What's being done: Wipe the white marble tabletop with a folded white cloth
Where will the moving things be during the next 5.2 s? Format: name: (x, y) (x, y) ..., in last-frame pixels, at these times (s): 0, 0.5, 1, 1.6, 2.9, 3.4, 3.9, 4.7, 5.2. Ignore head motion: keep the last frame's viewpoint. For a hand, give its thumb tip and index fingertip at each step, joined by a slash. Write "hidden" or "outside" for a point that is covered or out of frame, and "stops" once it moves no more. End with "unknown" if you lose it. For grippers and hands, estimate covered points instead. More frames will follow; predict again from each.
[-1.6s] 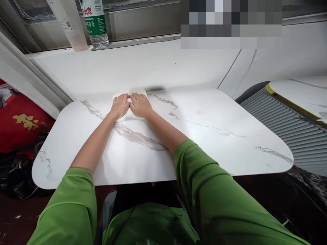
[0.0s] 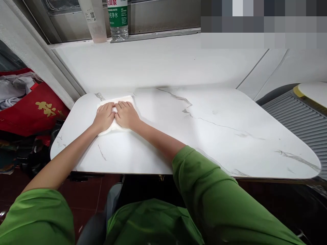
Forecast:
folded white cloth: (115, 114) (118, 102) (119, 99) (119, 97) (95, 136) (74, 147) (79, 130) (91, 109) (94, 106)
left hand: (112, 112)/(117, 107) (115, 99)/(119, 95) (116, 96)/(120, 92) (117, 95)/(121, 91) (92, 132)/(97, 124) (71, 143)/(76, 134) (78, 127)/(83, 120) (88, 107)/(93, 103) (91, 103)/(96, 99)
right hand: (116, 112)/(115, 106) (119, 99)/(117, 96) (120, 95)/(119, 93) (121, 93)/(119, 91) (93, 134)/(97, 122) (71, 146)/(76, 130) (78, 128)/(82, 118) (90, 107)/(92, 103) (93, 102)/(95, 99)

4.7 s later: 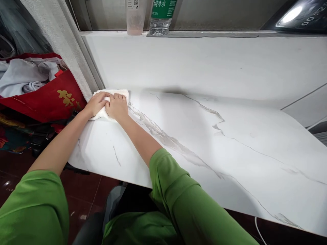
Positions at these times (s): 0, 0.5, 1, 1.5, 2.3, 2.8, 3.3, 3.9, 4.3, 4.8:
folded white cloth: (109, 104) (112, 101) (113, 99) (113, 98) (114, 99) (125, 110) (141, 149) (146, 145) (149, 124) (153, 108)
left hand: (106, 102)/(111, 98) (110, 97)/(115, 94) (111, 96)/(116, 93) (112, 94)/(116, 92) (112, 96)/(117, 93) (122, 107)/(127, 103) (138, 143)/(142, 133) (144, 141)/(149, 132) (146, 121)/(151, 116) (151, 105)/(154, 102)
right hand: (108, 102)/(110, 98) (112, 97)/(114, 94) (113, 95)/(115, 93) (114, 94)/(115, 91) (115, 95)/(116, 93) (126, 108)/(125, 104) (143, 146)/(140, 132) (150, 143)/(144, 133) (153, 123)/(147, 116) (157, 107)/(151, 102)

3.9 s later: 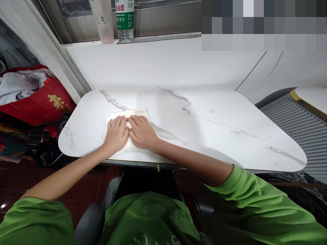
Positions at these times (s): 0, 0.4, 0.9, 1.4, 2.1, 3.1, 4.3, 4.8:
folded white cloth: (128, 131) (130, 115) (133, 102) (136, 95) (137, 95) (156, 142) (164, 99) (165, 94)
left hand: (126, 128)/(130, 121) (127, 113)/(131, 109) (130, 100)/(134, 97) (133, 92)/(137, 89) (134, 91)/(137, 88) (158, 140)/(158, 129) (163, 96)/(165, 91) (164, 89)/(165, 86)
right hand: (130, 129)/(126, 122) (133, 114)/(128, 109) (136, 101)/(131, 98) (138, 92)/(135, 90) (139, 91)/(135, 89) (160, 141)/(151, 128) (167, 95)/(161, 92) (168, 89)/(161, 87)

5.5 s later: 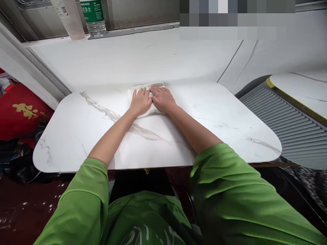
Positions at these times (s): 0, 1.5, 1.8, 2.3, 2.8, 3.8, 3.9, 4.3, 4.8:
folded white cloth: (150, 99) (172, 124) (168, 113) (165, 97) (165, 95) (165, 96) (166, 101) (180, 132) (189, 143)
left hand: (149, 98)/(149, 91) (175, 121)/(173, 111) (171, 110)/(170, 100) (167, 94)/(168, 88) (165, 88)/(167, 84) (166, 93)/(165, 87) (168, 98)/(166, 91) (183, 129)/(178, 116) (195, 141)/(188, 126)
right hand: (153, 96)/(149, 90) (178, 121)/(168, 111) (175, 108)/(166, 101) (170, 92)/(163, 88) (168, 84)/(162, 84) (170, 93)/(163, 88) (171, 98)/(164, 92) (185, 129)/(175, 117) (196, 140)/(184, 126)

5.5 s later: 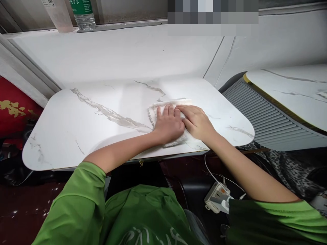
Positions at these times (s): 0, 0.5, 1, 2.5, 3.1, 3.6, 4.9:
folded white cloth: (173, 122) (173, 115) (167, 100) (165, 87) (168, 108) (200, 130) (219, 123)
left hand: (180, 120)/(176, 109) (177, 112)/(176, 103) (171, 96)/(170, 89) (166, 81)/(167, 78) (172, 105)/(170, 97) (206, 128)/(200, 116) (229, 111)/(222, 104)
right hand: (182, 119)/(172, 110) (180, 112)/(171, 103) (174, 95)/(165, 91) (168, 80)/(162, 78) (174, 105)/(167, 97) (208, 127)/(199, 115) (230, 113)/(219, 104)

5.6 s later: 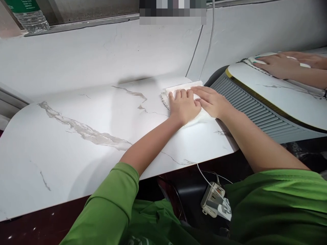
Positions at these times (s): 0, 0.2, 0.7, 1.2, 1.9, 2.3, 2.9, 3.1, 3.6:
folded white cloth: (190, 104) (186, 100) (180, 93) (177, 89) (175, 86) (174, 85) (164, 112) (163, 130) (158, 132)
left hand: (193, 99)/(190, 93) (188, 96)/(187, 90) (181, 91)/(183, 84) (180, 85)/(178, 80) (183, 81)/(179, 75) (181, 78)/(179, 76) (166, 108)/(166, 100) (165, 129)/(164, 118) (160, 129)/(160, 118)
right hand: (197, 100)/(188, 92) (192, 95)/(184, 89) (187, 89)/(179, 83) (183, 85)/(176, 79) (180, 80)/(171, 76) (180, 80)/(173, 75) (171, 108)/(167, 98) (167, 130)/(162, 114) (163, 129)/(157, 116)

